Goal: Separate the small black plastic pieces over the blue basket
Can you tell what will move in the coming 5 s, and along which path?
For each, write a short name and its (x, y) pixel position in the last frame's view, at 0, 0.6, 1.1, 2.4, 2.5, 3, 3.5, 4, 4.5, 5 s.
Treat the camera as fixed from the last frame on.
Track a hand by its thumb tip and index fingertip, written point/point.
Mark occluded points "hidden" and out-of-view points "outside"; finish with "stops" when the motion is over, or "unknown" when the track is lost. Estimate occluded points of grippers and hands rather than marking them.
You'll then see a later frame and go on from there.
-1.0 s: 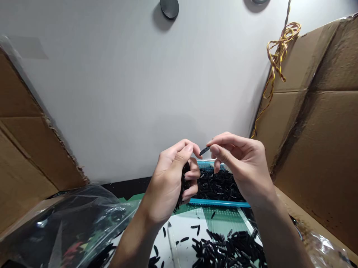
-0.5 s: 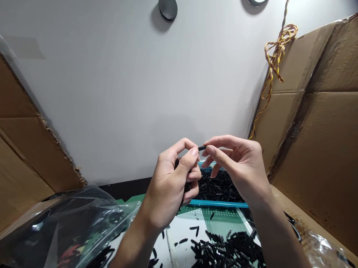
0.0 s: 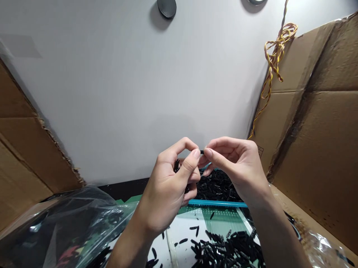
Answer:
handful of small black plastic pieces: (181, 177) (172, 180) (188, 184) (185, 172) (185, 172) (180, 171) (182, 171) (184, 171) (182, 172) (175, 179)
left hand: (204, 148)/(198, 165) (180, 132)/(190, 143) (201, 140)/(200, 152) (211, 149)/(205, 171) (208, 147)/(203, 173) (204, 144)/(197, 171) (205, 143)/(200, 171) (205, 146)/(200, 173) (204, 143)/(199, 172) (181, 134)/(190, 146)
right hand: (200, 156)/(203, 155) (196, 160)/(190, 161) (190, 166)/(187, 169) (198, 157)/(204, 157) (197, 158)/(206, 158) (196, 161)/(203, 159) (197, 160)/(204, 157) (198, 155)/(203, 157) (200, 159)/(205, 156) (202, 151)/(198, 153)

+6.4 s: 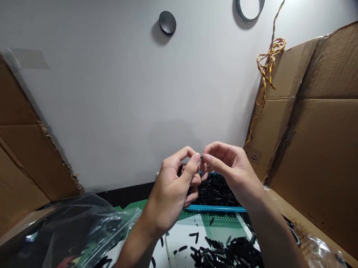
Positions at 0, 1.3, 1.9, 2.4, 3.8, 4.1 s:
handful of small black plastic pieces: (182, 177) (180, 177) (180, 177) (181, 176) (177, 177) (174, 176)
left hand: (203, 150)/(201, 172) (202, 150)/(198, 174) (201, 149)/(202, 174) (205, 150)/(200, 177) (197, 155)/(189, 189) (196, 154)/(188, 186)
right hand: (199, 160)/(205, 163) (200, 162)/(202, 157) (202, 157)/(201, 154) (196, 160)/(201, 159) (201, 160)/(199, 158) (204, 163)/(201, 165)

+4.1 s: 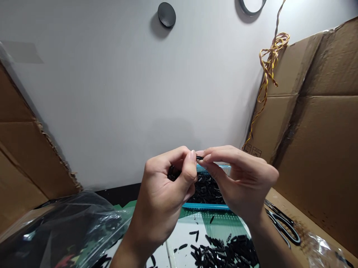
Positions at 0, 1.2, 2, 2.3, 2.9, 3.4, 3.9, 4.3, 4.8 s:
handful of small black plastic pieces: (174, 174) (174, 182) (170, 188) (170, 187) (166, 186) (168, 189) (167, 188) (168, 183) (168, 185)
small black plastic piece: (199, 158) (201, 161) (199, 168) (201, 170) (201, 167) (201, 170) (198, 166) (201, 161) hidden
left hand: (196, 151)/(188, 185) (195, 160)/(187, 197) (194, 168)/(183, 206) (195, 167)/(185, 208) (190, 164)/(187, 202) (193, 170)/(192, 205) (189, 167)/(188, 199) (190, 160)/(188, 194) (173, 133)/(182, 144)
right hand: (205, 161)/(202, 163) (202, 163)/(206, 158) (203, 169)/(199, 170) (205, 168)/(202, 179) (204, 169)/(207, 165) (206, 168)/(205, 170) (208, 158)/(211, 162) (204, 164)/(203, 161) (196, 155)/(192, 156)

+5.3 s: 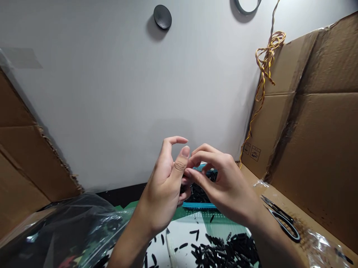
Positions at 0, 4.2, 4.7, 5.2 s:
handful of small black plastic pieces: (181, 190) (175, 183) (174, 174) (177, 175)
left hand: (191, 146)/(188, 145) (201, 167)/(193, 187) (205, 151)/(201, 179) (208, 151)/(202, 180)

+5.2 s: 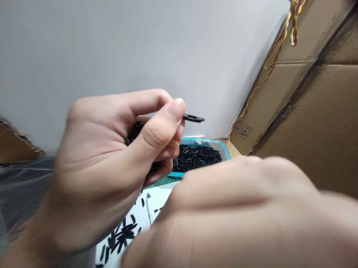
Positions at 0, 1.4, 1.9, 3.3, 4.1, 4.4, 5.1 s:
handful of small black plastic pieces: (137, 136) (128, 140) (123, 140) (135, 152) (126, 145) (130, 145) (122, 135)
small black plastic piece: (192, 118) (179, 120) (172, 123) (181, 128) (178, 126) (178, 129) (166, 117)
left hand: (197, 105)/(181, 147) (177, 107)/(160, 160) (172, 107)/(157, 155) (177, 124)/(166, 168) (168, 112)/(155, 164) (173, 118)/(152, 166) (159, 106)/(146, 150)
right hand: (135, 238)/(150, 252) (182, 116)/(187, 149) (171, 130)/(175, 155) (191, 136)/(177, 145) (190, 126)/(177, 131) (189, 128)/(174, 134) (191, 134)/(181, 137)

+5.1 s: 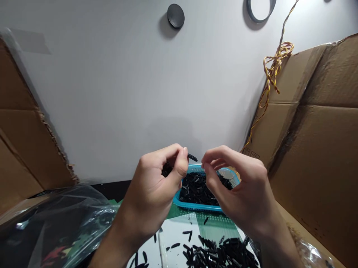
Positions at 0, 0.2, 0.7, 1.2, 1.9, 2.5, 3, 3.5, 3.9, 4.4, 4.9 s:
handful of small black plastic pieces: (167, 170) (164, 167) (175, 171) (176, 177) (176, 190) (180, 192) (174, 195) (167, 183) (167, 180) stops
small black plastic piece: hidden hidden hidden hidden hidden (195, 157) (196, 150) (194, 159) (195, 160) (198, 164) (196, 161)
left hand: (188, 150)/(179, 180) (185, 147)/(177, 174) (193, 161)/(186, 184) (187, 153)/(189, 162) (182, 144)/(197, 154) (196, 146)/(191, 172) (196, 148)/(187, 170) (192, 153)/(192, 169) (196, 157)/(195, 174) (199, 155)/(197, 178) (193, 155)/(190, 175)
right hand: (208, 168)/(202, 171) (200, 175)/(216, 195) (194, 165)/(191, 172) (194, 167)/(192, 175) (183, 173)/(179, 175) (189, 168)/(192, 167) (203, 156)/(201, 147) (199, 166)/(193, 166) (199, 166)/(191, 170) (201, 171)/(194, 172) (198, 176)/(189, 181)

